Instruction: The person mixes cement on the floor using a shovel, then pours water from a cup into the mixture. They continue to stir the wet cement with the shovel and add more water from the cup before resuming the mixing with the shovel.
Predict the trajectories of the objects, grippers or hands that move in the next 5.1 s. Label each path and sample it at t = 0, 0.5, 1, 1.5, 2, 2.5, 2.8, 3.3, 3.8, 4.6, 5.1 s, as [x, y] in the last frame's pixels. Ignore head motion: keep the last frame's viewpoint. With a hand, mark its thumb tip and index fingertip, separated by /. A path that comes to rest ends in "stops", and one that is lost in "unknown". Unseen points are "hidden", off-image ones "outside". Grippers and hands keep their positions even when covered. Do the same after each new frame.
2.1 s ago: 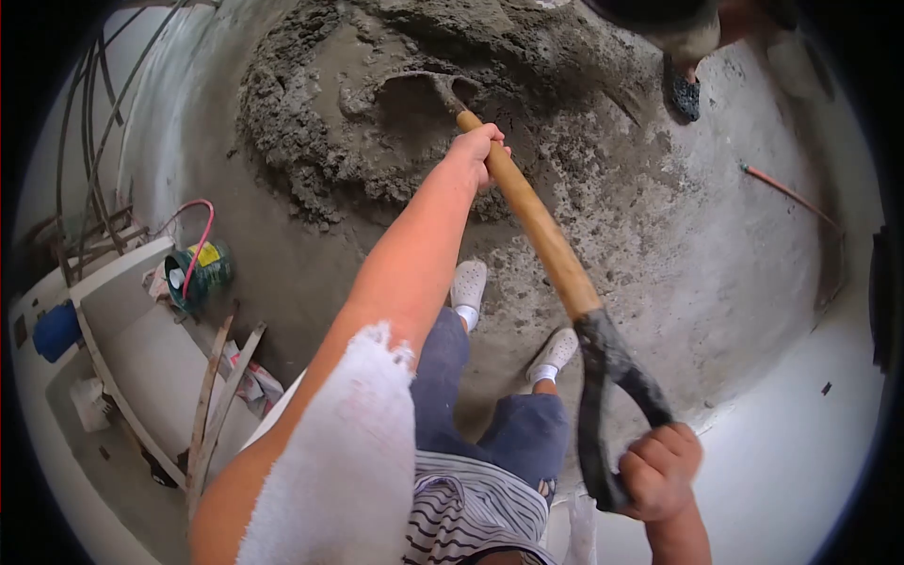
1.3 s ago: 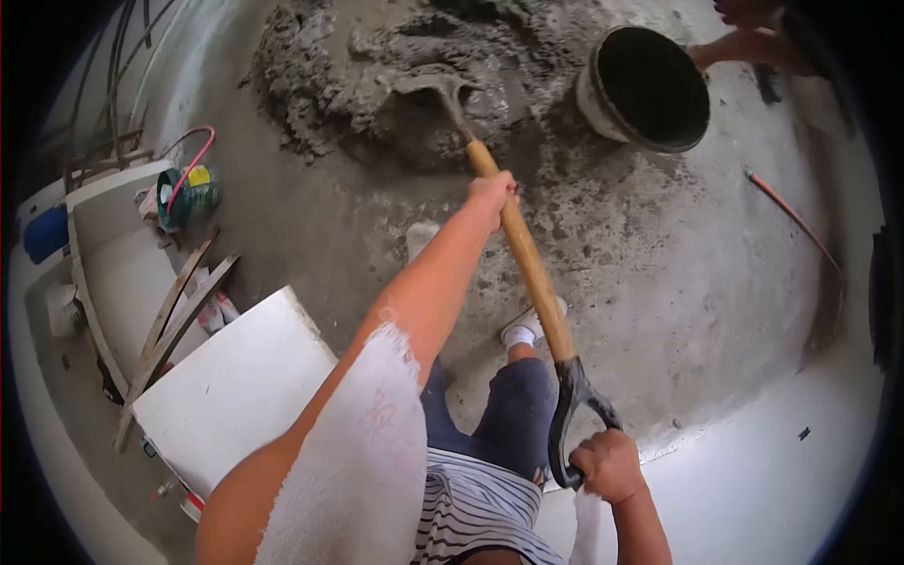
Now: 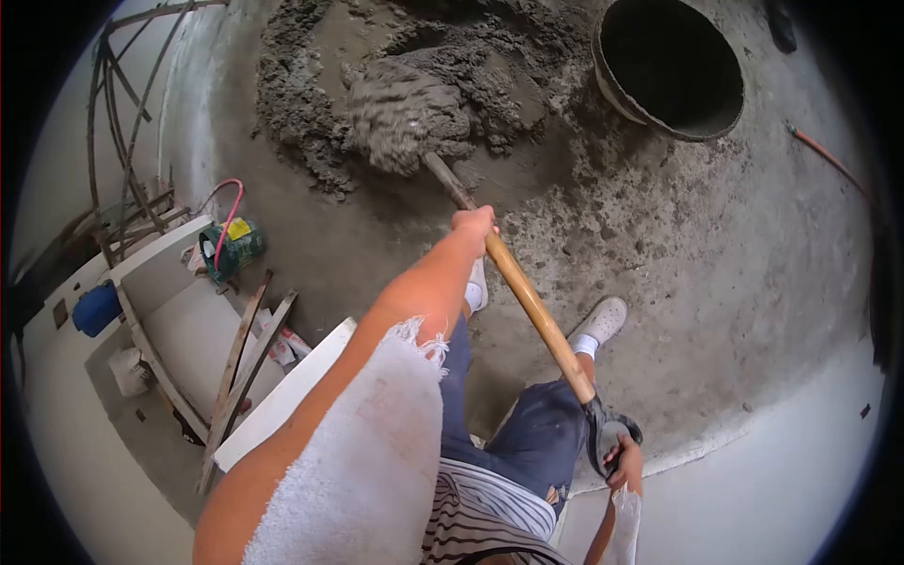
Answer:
wooden shovel with black D-grip: [503, 258] [542, 285] [510, 293] [457, 291] [496, 260] [647, 375] [595, 204] [469, 95] [571, 277] [633, 327] [609, 281]
left hand: [493, 214]/[490, 217] [532, 244]/[530, 249] [510, 259]/[505, 267] [452, 247]/[450, 251] [486, 215]/[463, 212] [660, 341]/[655, 343] [597, 179]/[593, 183] [493, 75]/[491, 82] [564, 229]/[562, 235] [621, 270]/[623, 280] [609, 252]/[607, 255]
right hand: [622, 435]/[619, 440] [682, 437]/[679, 445] [610, 496]/[605, 498] [568, 448]/[564, 452] [608, 421]/[605, 428] [660, 548]/[656, 546] [705, 435]/[702, 435] [648, 528]/[669, 543] [636, 500]/[638, 496] [694, 558]/[698, 554] [699, 489]/[690, 492]

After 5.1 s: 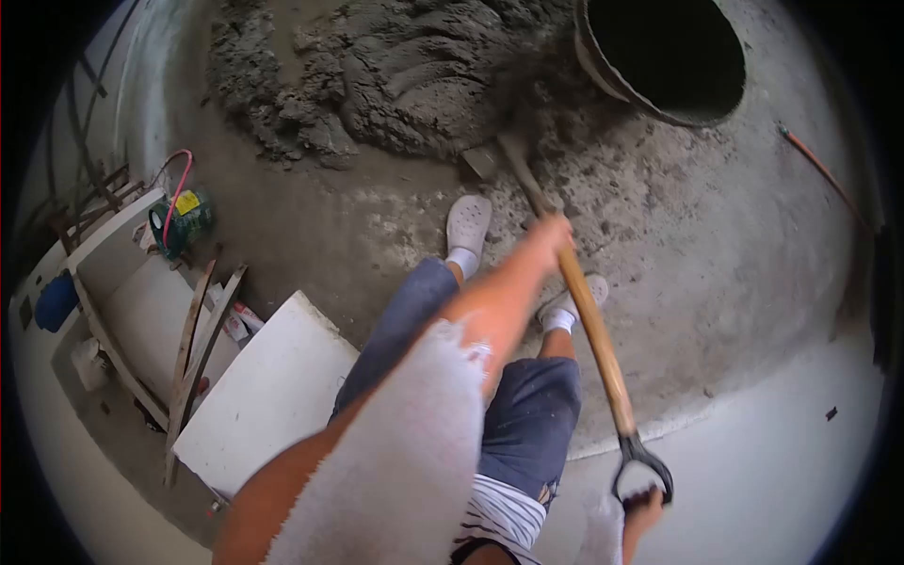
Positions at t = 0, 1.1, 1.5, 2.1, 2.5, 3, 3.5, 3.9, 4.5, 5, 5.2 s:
wooden shovel with black D-grip: [571, 268] [660, 399] hidden [731, 444] [701, 485] [574, 381] [469, 245] [500, 334] [749, 462] [744, 438] [719, 432]
left hand: [573, 236]/[570, 239] [674, 330]/[665, 324] [861, 311]/[856, 311] [745, 373]/[737, 370] [732, 407]/[722, 419] [575, 335]/[572, 337] [466, 205]/[462, 209] [497, 291]/[495, 293] [772, 402]/[766, 398] [735, 372]/[729, 370] [705, 452]/[701, 446]
right hand: [658, 492]/[649, 494] [659, 545]/[652, 550] unknown

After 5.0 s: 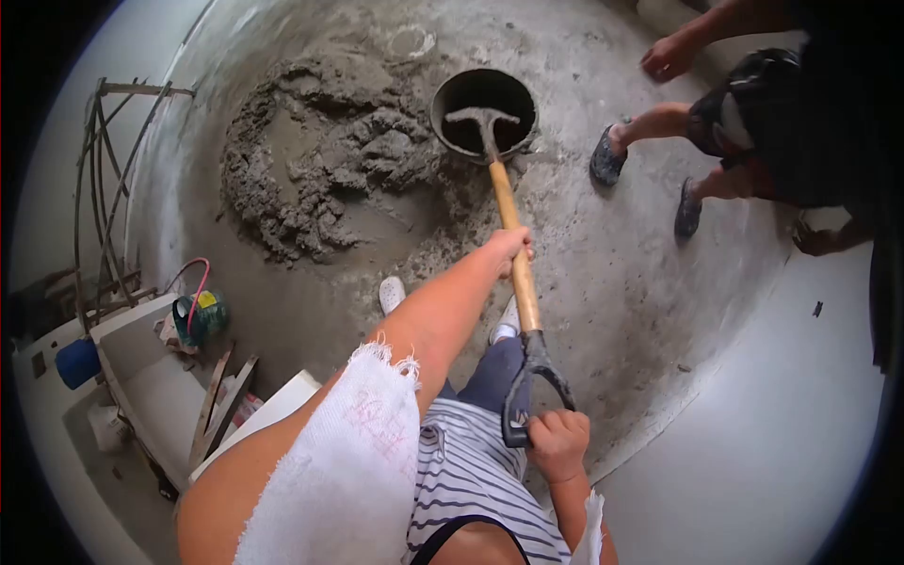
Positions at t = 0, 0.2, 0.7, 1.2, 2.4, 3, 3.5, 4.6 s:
wooden shovel with black D-grip: [514, 240] [532, 266] [477, 300] [289, 392] [247, 390] [224, 340] [214, 257] [188, 131]
left hand: [532, 240]/[530, 242] [553, 297]/[551, 297] [497, 307]/[503, 317] [338, 401]/[339, 406] [414, 492]/[419, 492] [404, 478]/[410, 479] [345, 449]/[352, 449] [364, 428]/[374, 429]
right hand: [539, 430]/[540, 432] [561, 475]/[561, 475] [584, 466]/[588, 466] [358, 438]/[350, 424] [198, 373]/[195, 331] [162, 306]/[166, 254] [142, 185]/[159, 150] [132, 100]/[132, 85]

